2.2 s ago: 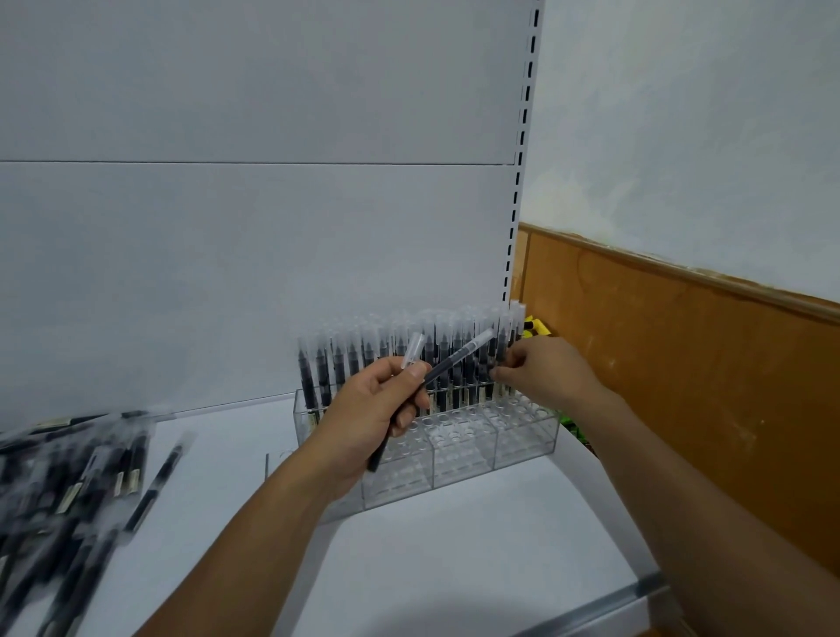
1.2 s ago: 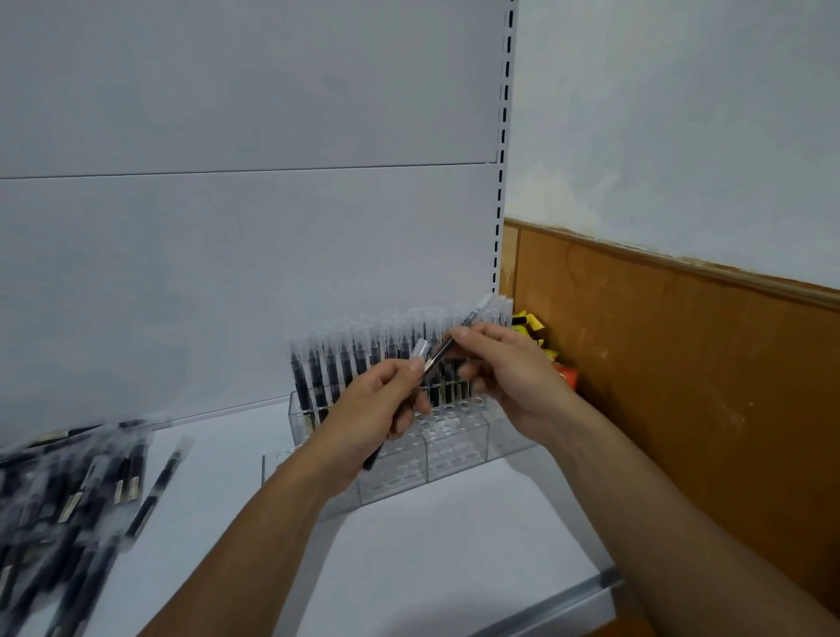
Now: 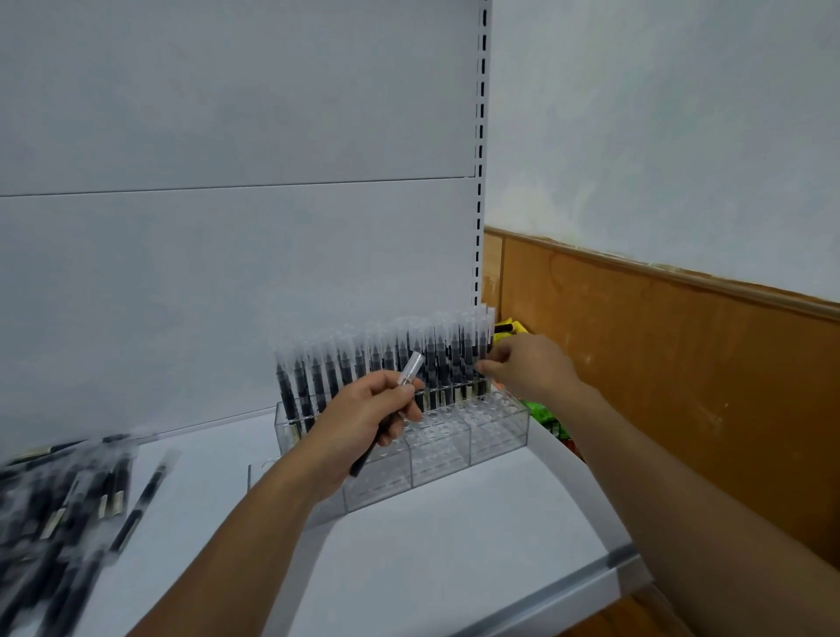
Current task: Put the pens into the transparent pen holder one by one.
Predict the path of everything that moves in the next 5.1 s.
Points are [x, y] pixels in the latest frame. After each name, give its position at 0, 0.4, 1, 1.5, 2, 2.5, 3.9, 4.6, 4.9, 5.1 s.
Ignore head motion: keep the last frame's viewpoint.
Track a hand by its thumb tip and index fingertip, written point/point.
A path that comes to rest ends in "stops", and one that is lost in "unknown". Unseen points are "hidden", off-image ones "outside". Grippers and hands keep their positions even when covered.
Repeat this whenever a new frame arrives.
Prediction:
black pen with clear cap: [387, 414] [426, 401] [511, 329] [496, 349] [492, 353] hidden hidden hidden hidden hidden
black pen with clear cap: hidden hidden hidden hidden hidden hidden [153, 557] [171, 592] [190, 571] [182, 570]
black pen with clear cap: hidden hidden hidden hidden hidden hidden [61, 607] [61, 628] [85, 619] [94, 611]
left hand: [409, 386]/[422, 389] [451, 381]/[459, 383] [444, 439]/[445, 395] [442, 439]/[445, 395] [444, 439]/[445, 394] [347, 419]/[342, 386] [94, 596]/[79, 558] outside outside outside
right hand: [474, 356]/[493, 373] [445, 361]/[437, 373] [515, 301]/[514, 302] [490, 329]/[493, 332] [486, 338]/[494, 341] [442, 369]/[471, 380] [126, 596]/[143, 600] [154, 586]/[131, 583] [151, 581]/[168, 543] [164, 576]/[148, 540]

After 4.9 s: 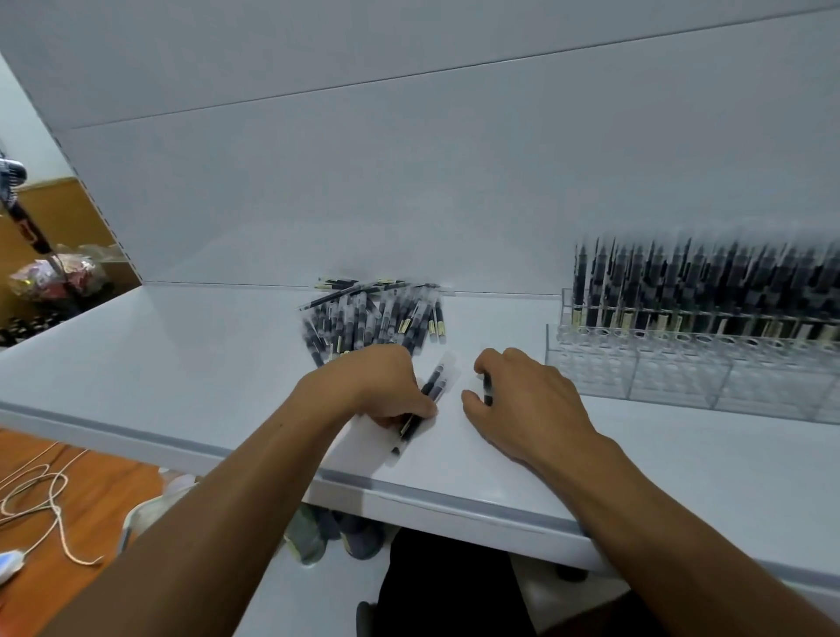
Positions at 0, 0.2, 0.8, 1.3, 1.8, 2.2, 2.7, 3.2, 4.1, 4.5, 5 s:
black pen with clear cap: [487, 389] [484, 385] [609, 260] [585, 262] [572, 286] stops
black pen with clear cap: [419, 414] [416, 418] [476, 328] [514, 289] [535, 314] [526, 313] [536, 315] [630, 262] [584, 296] stops
black pen with clear cap: [427, 387] [431, 385] [470, 310] [507, 278] [528, 305] [519, 302] [529, 300] [515, 282] [536, 296] [551, 299] [629, 257]
left hand: [433, 406]/[401, 414] [431, 409]/[408, 411] [476, 322]/[474, 336] [559, 297]/[537, 288] [573, 339]/[559, 317] [568, 333]/[548, 306] [583, 335]/[565, 297] [515, 291]/[528, 304] [537, 301]/[545, 310] [549, 307]/[564, 311] [584, 350]/[549, 299]
right hand: [466, 382]/[474, 364] [475, 383]/[464, 355] [600, 273]/[600, 251] [572, 274]/[588, 268] [564, 294]/[573, 300] [562, 299]/[569, 302] [551, 305]/[555, 302] [644, 235]/[650, 233] [573, 288]/[584, 294] [559, 302]/[561, 303] [658, 231]/[661, 237]

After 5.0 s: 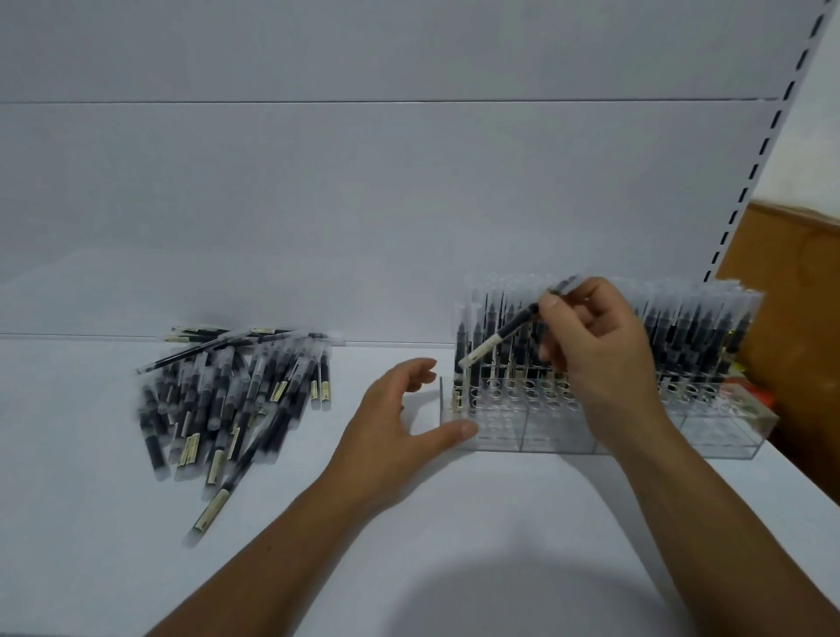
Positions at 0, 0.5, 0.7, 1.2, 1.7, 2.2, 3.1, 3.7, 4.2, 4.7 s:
black pen with clear cap: [517, 323] [513, 331] [508, 342] [498, 356] hidden hidden hidden hidden hidden hidden
black pen with clear cap: hidden hidden hidden hidden hidden hidden [342, 445] [359, 453] [373, 444] [369, 384]
black pen with clear cap: hidden hidden hidden hidden hidden hidden hidden [332, 421] [335, 416] [357, 361]
black pen with clear cap: hidden hidden hidden hidden hidden hidden hidden [298, 436] [302, 453] [342, 374]
left hand: [477, 427]/[441, 362] [466, 424]/[444, 377] [465, 423]/[444, 376] [467, 426]/[445, 376] [339, 384]/[342, 352] [276, 448]/[267, 389] [327, 464]/[331, 408] [319, 433]/[312, 408] [336, 412]/[308, 416] [350, 371]/[328, 401]
right hand: [543, 297]/[547, 304] [520, 309]/[526, 318] [510, 322]/[519, 320] [489, 358]/[503, 361] [414, 408]/[397, 413] [280, 395]/[286, 368] [331, 468]/[328, 467] [350, 462]/[341, 470] [365, 453]/[363, 451] [363, 418]/[374, 396]

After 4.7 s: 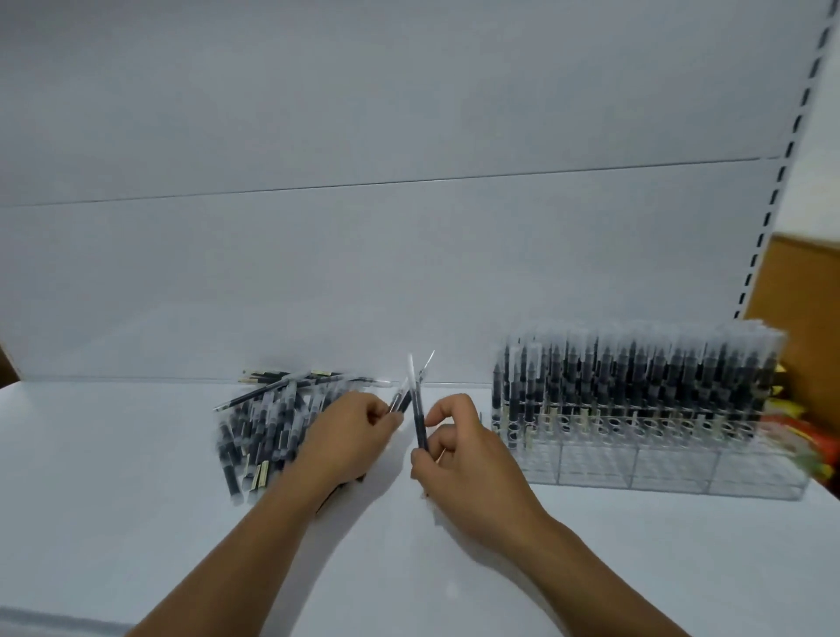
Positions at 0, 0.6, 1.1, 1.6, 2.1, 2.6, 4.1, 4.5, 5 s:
black pen with clear cap: [419, 418] [591, 341] [559, 366] [548, 394] hidden hidden hidden hidden hidden
black pen with clear cap: [406, 398] [515, 375] [530, 400] [530, 399] [535, 404] [595, 350] [564, 394] [564, 394] hidden
black pen with clear cap: [392, 410] [510, 424] [514, 438] [513, 441] [518, 440] [518, 437] [617, 362] [574, 388] [557, 394]
left hand: [399, 407]/[381, 433] [519, 398]/[526, 404] [526, 432]/[530, 431] [528, 432]/[527, 428] [528, 436]/[533, 428] [529, 436]/[528, 427] [530, 440]/[490, 396] [516, 436]/[484, 398] [511, 422]/[470, 389]
right hand: [414, 448]/[424, 428] [579, 342]/[574, 358] [550, 370]/[557, 369] [549, 407]/[541, 397] [534, 404]/[540, 400] [589, 347]/[597, 351] [632, 328]/[631, 329] [569, 370]/[574, 369] [568, 379]/[586, 387]

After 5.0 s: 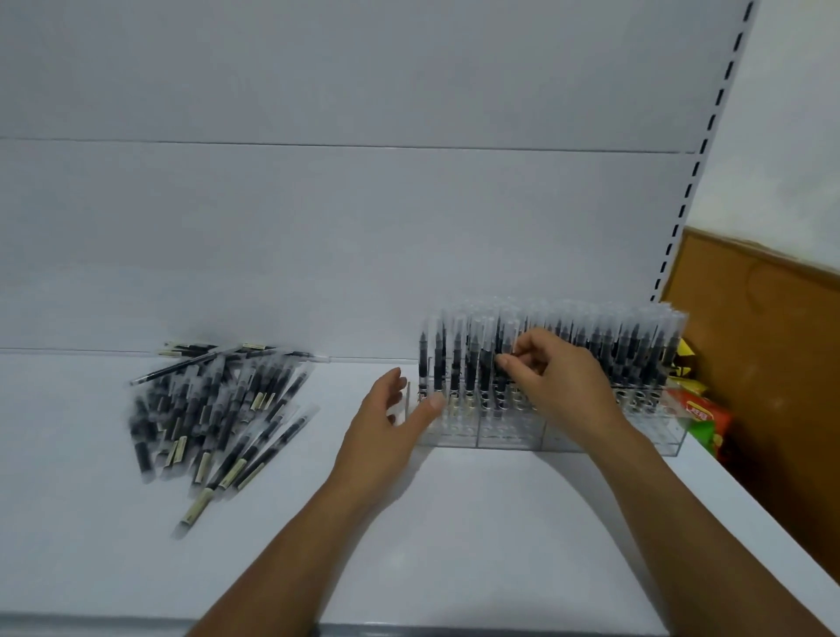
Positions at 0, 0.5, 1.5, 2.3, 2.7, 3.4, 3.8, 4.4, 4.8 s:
black pen with clear cap: hidden hidden [312, 500] [348, 498] [346, 470] [350, 408] [469, 321] [537, 330] [521, 354]
black pen with clear cap: hidden hidden hidden hidden hidden [315, 357] [392, 371] [493, 412] [496, 412]
black pen with clear cap: hidden hidden hidden hidden hidden [300, 353] [371, 355] [472, 394] [469, 399]
left hand: [438, 394]/[404, 363] [257, 430]/[261, 399] [281, 419]/[282, 421] [327, 431]/[323, 430] [295, 337]/[289, 346] [318, 344]/[314, 362] [393, 347]/[398, 368] [500, 391]/[509, 393] [504, 394]/[510, 391]
right hand: [497, 353]/[512, 361] [339, 431]/[321, 419] [298, 477]/[312, 476] [310, 488]/[339, 475] [329, 469]/[336, 461] [337, 408]/[342, 383] [455, 311]/[456, 303] [534, 319]/[536, 317] [515, 344]/[521, 340]

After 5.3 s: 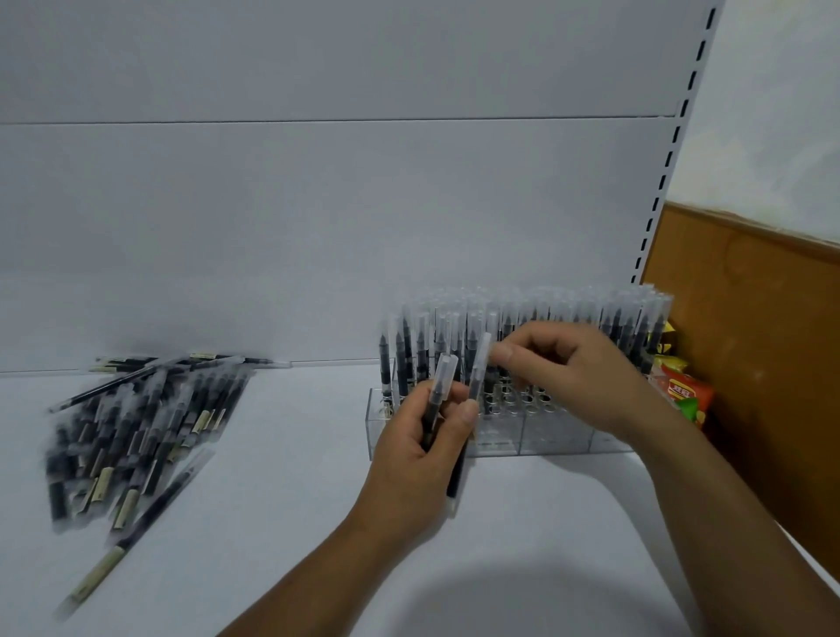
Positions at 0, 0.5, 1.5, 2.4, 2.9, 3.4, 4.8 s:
black pen with clear cap: [469, 418] [537, 324] [504, 362] hidden hidden hidden hidden
black pen with clear cap: [432, 415] [429, 407] [442, 409] [566, 323] [538, 330] [516, 356] hidden
left hand: [475, 405]/[476, 398] [452, 393]/[479, 402] [469, 396]/[489, 411] [460, 438]/[466, 391] [458, 438]/[465, 392] [456, 438]/[463, 392] [190, 487]/[177, 424]
right hand: [496, 349]/[495, 366] [555, 285]/[540, 284] [501, 361]/[502, 371] [589, 277]/[580, 280] [554, 293]/[547, 287] [501, 334]/[523, 347] [209, 458]/[206, 427]

